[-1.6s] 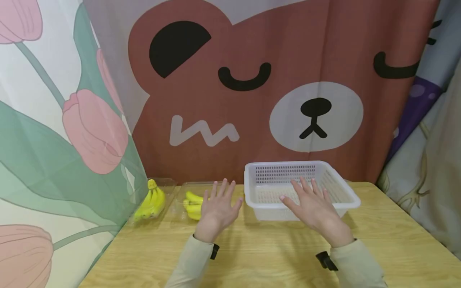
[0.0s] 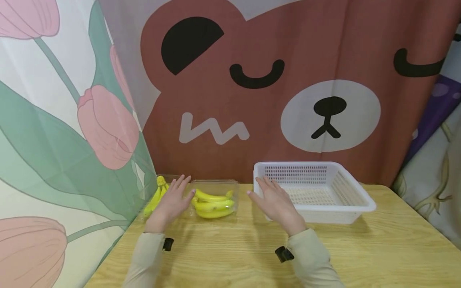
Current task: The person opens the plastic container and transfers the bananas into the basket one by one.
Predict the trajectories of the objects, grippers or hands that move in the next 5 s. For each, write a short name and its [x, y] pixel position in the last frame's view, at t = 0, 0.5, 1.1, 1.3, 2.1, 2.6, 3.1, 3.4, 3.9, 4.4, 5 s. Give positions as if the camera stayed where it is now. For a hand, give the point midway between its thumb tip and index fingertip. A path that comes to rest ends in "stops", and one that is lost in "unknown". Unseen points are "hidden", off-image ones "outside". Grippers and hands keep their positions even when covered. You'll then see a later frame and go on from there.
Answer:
left hand: [195, 183] [190, 188] [195, 199] [197, 200] [196, 205] [194, 206] [194, 202] stops
right hand: [254, 184] [238, 177] [229, 195] [227, 201] [230, 209] stops

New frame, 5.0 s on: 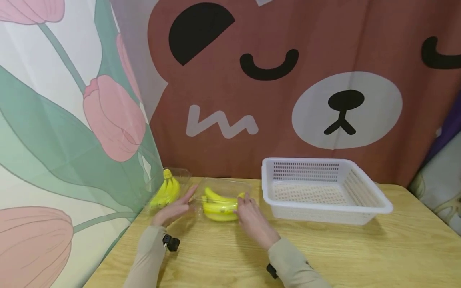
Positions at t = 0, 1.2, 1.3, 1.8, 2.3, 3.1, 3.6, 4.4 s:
left hand: [198, 197] [198, 197] [199, 197] [209, 196] stops
right hand: [238, 206] [240, 195] [239, 195] [242, 198] [246, 194] [248, 194] [254, 179] [236, 193]

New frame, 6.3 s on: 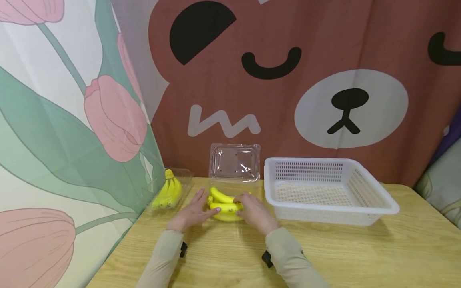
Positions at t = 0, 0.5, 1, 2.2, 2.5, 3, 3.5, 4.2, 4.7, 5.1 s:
yellow banana bunch with sticker: [228, 210] [227, 209] [229, 205] [231, 183] [234, 182] [239, 180] [254, 176] [289, 171] [312, 175] [326, 182]
right hand: [236, 209] [235, 207] [238, 203] [241, 183] [244, 182] [250, 179] [265, 176] [300, 171] [325, 176] [340, 182]

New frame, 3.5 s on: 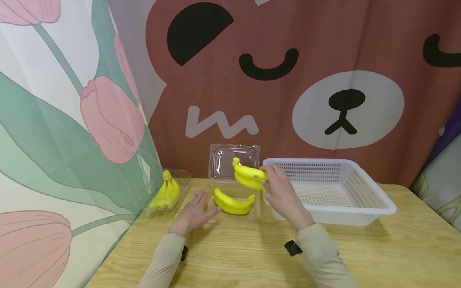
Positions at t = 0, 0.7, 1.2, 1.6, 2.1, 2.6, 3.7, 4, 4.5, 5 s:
yellow banana bunch with sticker: [251, 177] [286, 171] [309, 175] [323, 182] [323, 184] [321, 186] [331, 201] stops
right hand: [263, 177] [298, 172] [322, 176] [337, 183] [338, 185] [336, 186] [332, 188] [327, 186] [303, 185] [279, 183]

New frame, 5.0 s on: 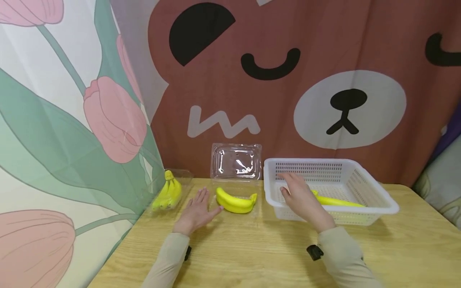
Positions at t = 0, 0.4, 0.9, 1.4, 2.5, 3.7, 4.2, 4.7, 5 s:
yellow banana bunch: [236, 203] [236, 203] [236, 203] [234, 203] [235, 203] [236, 194] [235, 189] [235, 181] [238, 179]
right hand: [281, 183] [262, 184] [239, 193] [236, 201] [236, 202] [237, 193] [237, 189] [239, 181] [242, 180]

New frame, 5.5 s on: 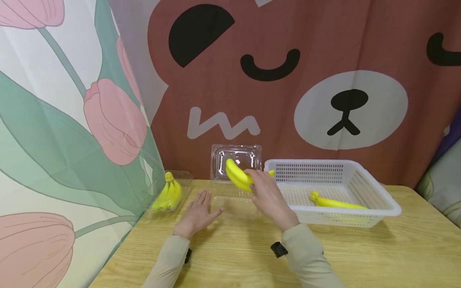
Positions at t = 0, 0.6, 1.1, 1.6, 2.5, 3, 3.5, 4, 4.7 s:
yellow banana bunch: [245, 179] [270, 175] [297, 178] [322, 184] [297, 199] stops
right hand: [250, 179] [274, 175] [303, 178] [329, 185] [327, 186] [325, 188] [319, 187] [296, 187] [248, 190]

